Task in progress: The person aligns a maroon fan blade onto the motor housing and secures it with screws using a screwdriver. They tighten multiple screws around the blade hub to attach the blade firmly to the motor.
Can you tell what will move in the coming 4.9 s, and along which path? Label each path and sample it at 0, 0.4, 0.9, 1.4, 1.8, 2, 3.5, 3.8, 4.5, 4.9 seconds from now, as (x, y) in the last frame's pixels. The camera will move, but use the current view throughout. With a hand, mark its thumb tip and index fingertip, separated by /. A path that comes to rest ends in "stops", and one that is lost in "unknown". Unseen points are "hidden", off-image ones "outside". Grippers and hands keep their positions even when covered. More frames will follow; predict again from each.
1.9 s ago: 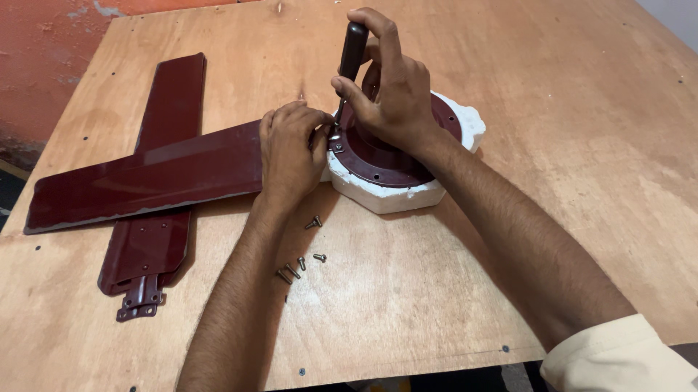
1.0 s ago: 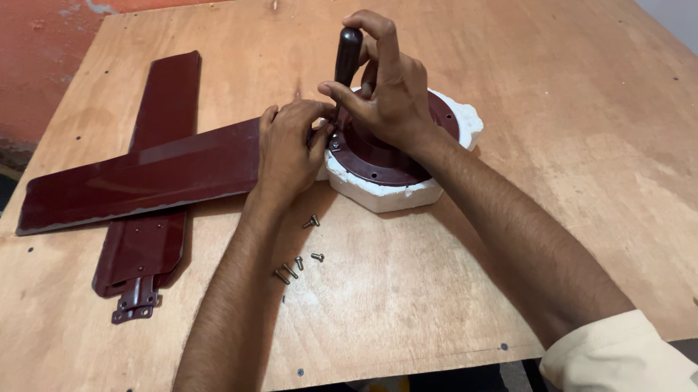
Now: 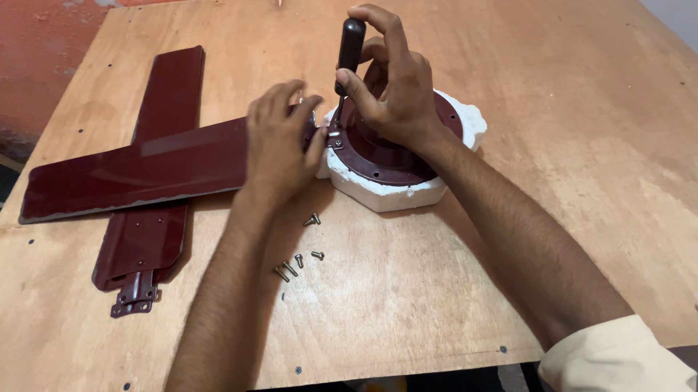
maroon fan blade: (164, 169) (163, 178) (159, 188) (159, 186) (159, 183) (164, 175) stops
left hand: (317, 130)/(316, 103) (314, 136)/(299, 104) (318, 136)/(299, 107) (323, 136)/(325, 121) (335, 147)/(328, 121) (351, 170)/(332, 120) (354, 166)/(327, 108) (354, 166)/(327, 107) (354, 166)/(330, 115) (354, 169)/(328, 116)
right hand: (337, 74)/(360, 12) (330, 78)/(357, 11) (321, 91)/(350, 24) (335, 74)/(353, 22) (338, 74)/(359, 21) (340, 73)/(360, 20) (333, 81)/(347, 14) (345, 79)/(349, 20) (329, 77)/(353, 13) (330, 82)/(346, 13)

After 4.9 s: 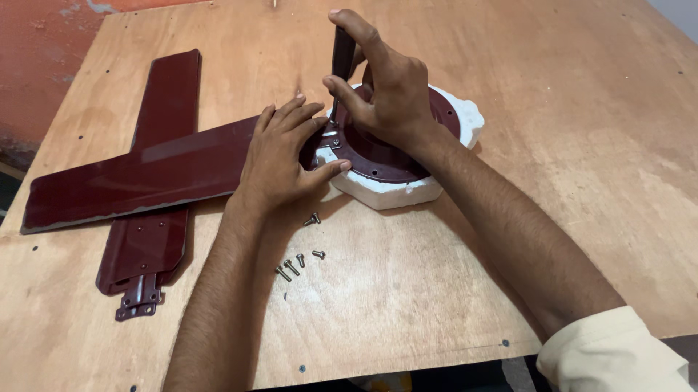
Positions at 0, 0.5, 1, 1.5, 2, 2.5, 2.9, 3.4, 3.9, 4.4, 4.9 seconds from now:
left hand: (351, 169)/(324, 116) (349, 166)/(322, 115) (349, 167)/(322, 116) (349, 167)/(323, 115) (350, 168)/(322, 118) (350, 168)/(324, 118) (351, 167)/(325, 117) (352, 168)/(325, 117) (343, 188)/(321, 114) (306, 187)/(285, 114) (293, 170)/(277, 133)
right hand: (325, 82)/(339, 13) (328, 83)/(339, 20) (322, 83)/(346, 6) (326, 83)/(343, 14) (337, 72)/(354, 15) (341, 76)/(352, 11) (324, 81)/(343, 13) (327, 76)/(349, 8) (330, 78)/(362, 10) (327, 79)/(351, 13) (329, 85)/(343, 15)

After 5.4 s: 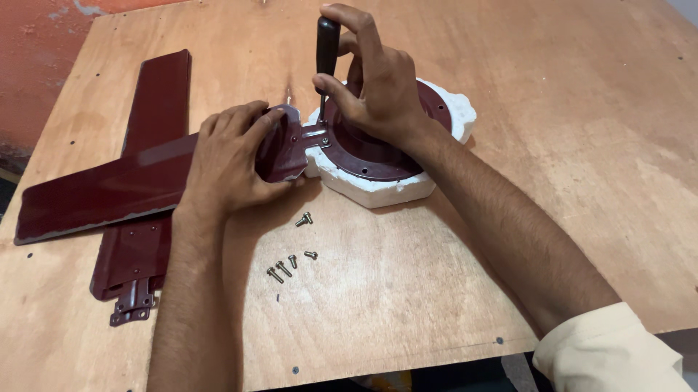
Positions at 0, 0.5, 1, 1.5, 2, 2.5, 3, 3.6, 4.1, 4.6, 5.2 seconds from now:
left hand: (309, 186)/(277, 112) (305, 193)/(276, 111) (306, 186)/(279, 108) (305, 189)/(279, 110) (307, 200)/(277, 107) (295, 148)/(266, 106) stops
right hand: (313, 83)/(334, 8) (319, 85)/(323, 16) (320, 82)/(331, 14) (324, 64)/(335, 3) (316, 67)/(327, 12) (310, 74)/(319, 12) (308, 75)/(325, 12) (309, 75)/(333, 14) (322, 64)/(339, 12) (334, 62)/(335, 15) (329, 65)/(337, 18)

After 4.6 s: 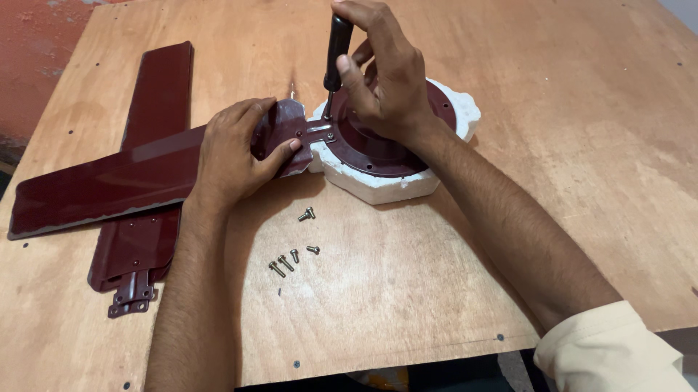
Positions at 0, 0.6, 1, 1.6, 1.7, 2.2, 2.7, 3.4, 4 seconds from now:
black-handled screwdriver: (335, 57) (340, 56) (356, 53) (346, 58) (345, 60) (342, 59) (338, 56) (344, 61) (334, 55)
right hand: (343, 57)/(346, 8) (336, 60)/(347, 12) (338, 51)/(348, 22) (329, 59)/outside (323, 67)/(347, 5) (324, 67)/(348, 5) (328, 64)/(337, 5) (327, 64)/(335, 10) (333, 62)/(346, 12)

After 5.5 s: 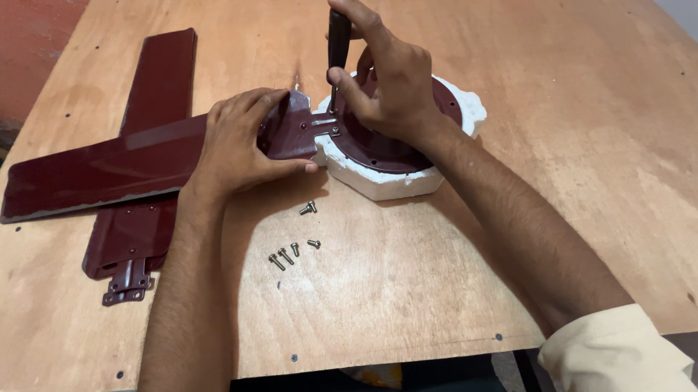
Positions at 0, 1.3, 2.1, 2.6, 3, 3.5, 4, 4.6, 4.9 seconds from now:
black-handled screwdriver: (337, 52) (343, 52) (345, 51) (345, 52) (347, 51) (352, 54) (353, 51) (350, 47) (352, 45)
maroon fan blade: (153, 160) (154, 161) (156, 156) (156, 156) (158, 155) (156, 155) (161, 154) (165, 152) (167, 152)
left hand: (316, 179)/(285, 92) (301, 168)/(286, 99) (298, 176)/(280, 91) (304, 172)/(286, 93) (303, 169)/(285, 97) stops
right hand: (334, 77)/(345, 6) (341, 64)/(356, 6) (338, 69)/(354, 4) (334, 62)/(357, 0) (337, 64)/(356, 2) (334, 57)/(361, 2) (340, 54)/(364, 11) (348, 51)/(356, 17) (343, 38)/(362, 31)

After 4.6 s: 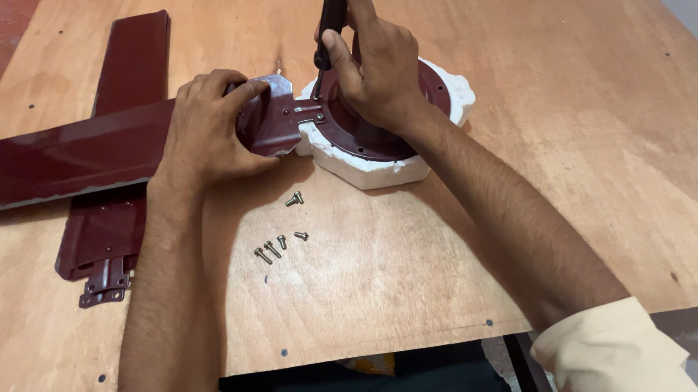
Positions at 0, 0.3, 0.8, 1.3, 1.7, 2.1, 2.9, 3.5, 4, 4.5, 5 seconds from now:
black-handled screwdriver: (328, 28) (330, 26) (330, 24) (330, 27) (327, 30) (315, 33) (313, 39) (314, 45) (364, 87) (414, 130) (464, 173)
maroon fan blade: (131, 146) (133, 146) (127, 145) (131, 147) (127, 146) (131, 143) (134, 150) (136, 151) (150, 147) (136, 146) (119, 157)
right hand: (326, 33)/outside (319, 18)/(341, 10) (323, 32)/(329, 7) (308, 24)/(337, 21) (310, 30)/(332, 1) (303, 43)/(318, 20) (292, 27)/(320, 27) (309, 56)/(322, 48) unknown

